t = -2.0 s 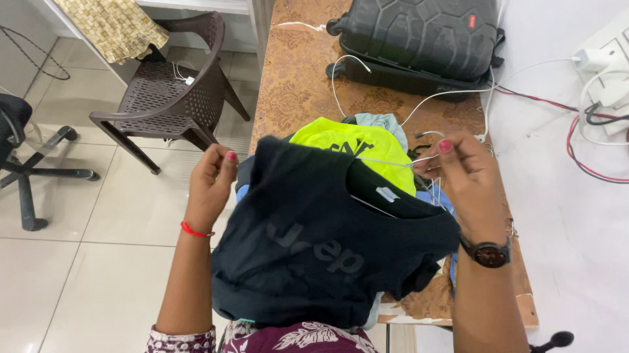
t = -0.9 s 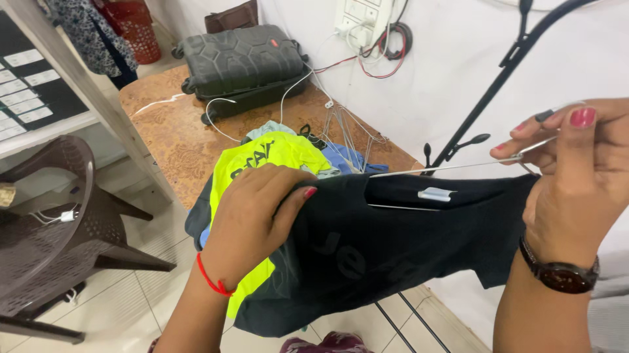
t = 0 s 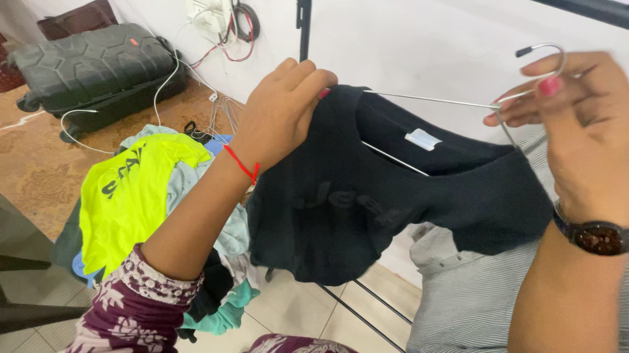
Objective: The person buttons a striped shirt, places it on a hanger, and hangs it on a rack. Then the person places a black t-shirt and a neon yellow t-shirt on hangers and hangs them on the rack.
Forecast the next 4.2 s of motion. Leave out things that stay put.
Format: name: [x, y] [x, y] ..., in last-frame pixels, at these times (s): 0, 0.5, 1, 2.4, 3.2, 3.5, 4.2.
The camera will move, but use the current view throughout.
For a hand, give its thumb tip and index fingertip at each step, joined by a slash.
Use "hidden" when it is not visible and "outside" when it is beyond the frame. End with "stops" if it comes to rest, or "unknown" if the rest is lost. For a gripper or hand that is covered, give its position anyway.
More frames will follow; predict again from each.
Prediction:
black Jeep t-shirt: [364, 201] [405, 209] [413, 202] [473, 227] [516, 213] [514, 207] [518, 217]
wire hanger: [452, 123] [440, 122] [460, 144] [599, 167] outside [618, 120] [607, 131]
left hand: [318, 95]/[327, 85] [348, 72]/[355, 63] [381, 82]/[396, 70] [496, 45]/[502, 32] [586, 31]/[593, 30] [584, 41]/[612, 18] [577, 66]/[573, 63]
right hand: [552, 102]/[543, 96] [553, 165]/[556, 161] [543, 194]/[549, 187] outside outside [625, 212]/[624, 215] [461, 285]/[467, 285]

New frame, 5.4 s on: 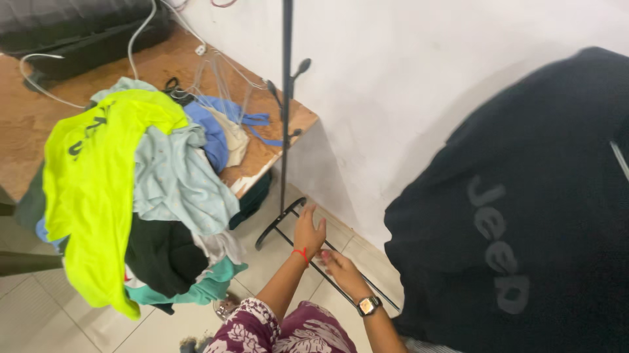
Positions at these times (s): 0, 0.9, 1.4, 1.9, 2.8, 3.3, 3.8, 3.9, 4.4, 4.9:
neon yellow t-shirt: [98, 181] [98, 181] [110, 164] [85, 102] [124, 174] [135, 170] [152, 178] [138, 170] [144, 175] [137, 185]
left hand: [323, 218]/[313, 203] [162, 217]/[140, 198] [138, 215]/[128, 198] [49, 223]/[37, 210] [114, 335]/[102, 337] [150, 210]/[124, 205] [142, 199]/[125, 191] [127, 179]/[101, 160] [164, 156]/[164, 143] [25, 211]/[13, 200]
right hand: [323, 254]/[314, 253] [173, 145]/[178, 131] [201, 130]/[192, 121] [152, 4]/[149, 2] [252, 125]/[236, 120] [194, 132]/[198, 111] [224, 129]/[232, 131] [210, 127]/[217, 129] [229, 128]/[226, 125] [231, 122]/[232, 115]

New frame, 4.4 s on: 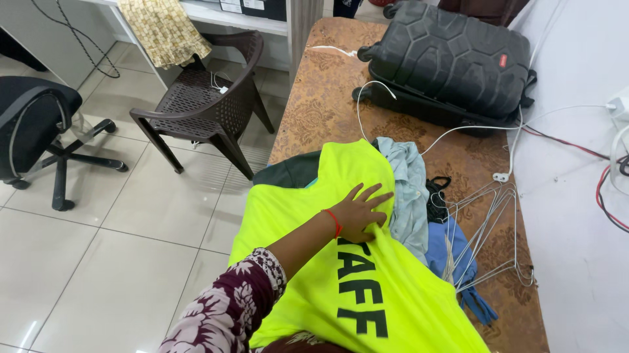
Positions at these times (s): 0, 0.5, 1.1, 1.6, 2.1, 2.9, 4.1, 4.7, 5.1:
neon yellow t-shirt: [339, 260] [325, 264] [66, 151] [260, 227] [319, 245] [327, 233] stops
wire hanger: hidden hidden hidden hidden hidden [471, 225] [494, 240] [494, 245] [486, 234]
left hand: [367, 236]/[379, 227] [252, 190]/[256, 177] outside outside/[377, 323] [317, 283]/[309, 253] [274, 275]/[262, 249] [271, 273]/[260, 248] [271, 273]/[260, 248] [277, 260]/[268, 242]
right hand: [454, 316]/[454, 303] [457, 289]/[464, 277] [235, 59]/[224, 54] [348, 73]/[343, 65] [404, 237]/[420, 218] [438, 264]/[450, 265] [473, 274]/[479, 280] [479, 274]/[491, 272] [461, 277]/[490, 268]

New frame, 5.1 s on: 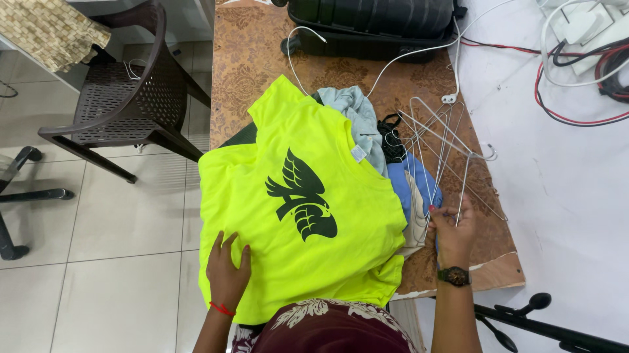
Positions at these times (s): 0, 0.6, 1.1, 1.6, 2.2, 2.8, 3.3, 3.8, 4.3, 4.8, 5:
neon yellow t-shirt: [295, 211] [295, 211] [295, 211] [295, 211] [295, 211] [295, 211] [295, 211] [295, 211] [287, 203] [290, 202] [284, 201]
wire hanger: [447, 162] [334, 161] [326, 140] [320, 157] [321, 173] [298, 158] [313, 175] [333, 146] [421, 181] [422, 179] [410, 175]
wire hanger: [457, 172] [324, 161] [337, 192] [345, 208] [362, 207] [431, 184] [402, 172] stops
left hand: [250, 248]/[236, 233] [281, 158]/[268, 128] [298, 183]/[312, 186] [325, 213]/[337, 220] [298, 203]/[319, 198] [290, 186]/[295, 174] [313, 214]/[316, 209] [315, 200]/[317, 194] [345, 150]/[324, 148] [335, 149]/[327, 154] [332, 145]/[325, 150]
right hand: [432, 210]/[457, 194] [393, 263]/[406, 212] [362, 240]/[383, 194] [355, 218]/[362, 192] [390, 217]/[375, 200] [413, 210]/[402, 211] [356, 214]/[347, 218] [384, 191]/[366, 193] [472, 225]/[456, 223] [474, 222]/[461, 228] [476, 221]/[460, 229]

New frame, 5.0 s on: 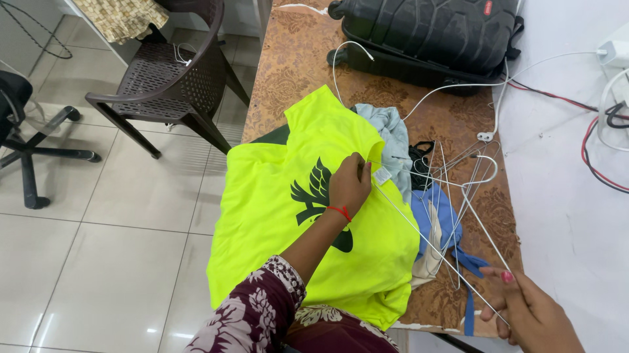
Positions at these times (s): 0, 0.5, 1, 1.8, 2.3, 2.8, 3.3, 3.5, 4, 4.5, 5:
neon yellow t-shirt: [314, 211] [313, 220] [315, 217] [315, 217] [314, 220] [316, 217] [316, 201] [320, 203] [326, 200] [288, 270] outside
wire hanger: [442, 211] [385, 181] [384, 187] [386, 194] [388, 186] [384, 169] [380, 154] [383, 156] [412, 170] [372, 215] [326, 291]
left hand: [370, 165]/[362, 169] [380, 181]/[371, 182] [391, 191]/[391, 195] [385, 183]/[383, 187] [384, 192]/[378, 194] [330, 170]/[331, 160] [320, 125]/[321, 108] [338, 127]/[339, 120] [292, 116]/[293, 113] [276, 141]/[272, 126] [180, 228]/[168, 227]
right hand: [505, 273]/[485, 276] [403, 197]/[393, 205] [395, 209]/[390, 186] [391, 224]/[394, 213] [400, 213]/[409, 208] [392, 153]/[393, 154] [389, 131]/[385, 132] [406, 137]/[399, 140] [472, 154]/[458, 172] [461, 206]/[440, 216] [444, 275]/[411, 266]

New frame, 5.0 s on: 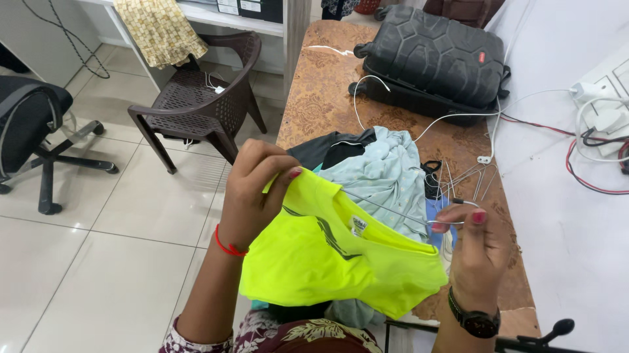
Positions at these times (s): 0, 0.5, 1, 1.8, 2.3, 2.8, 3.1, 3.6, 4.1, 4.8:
neon yellow t-shirt: [334, 250] outside outside hidden hidden hidden hidden outside outside outside
wire hanger: [398, 221] [343, 349] outside outside hidden hidden hidden outside outside outside
left hand: [299, 169]/[295, 165] [194, 327]/[189, 316] outside outside outside outside outside outside outside outside
right hand: [480, 212]/[451, 217] [482, 331]/[452, 320] outside unknown

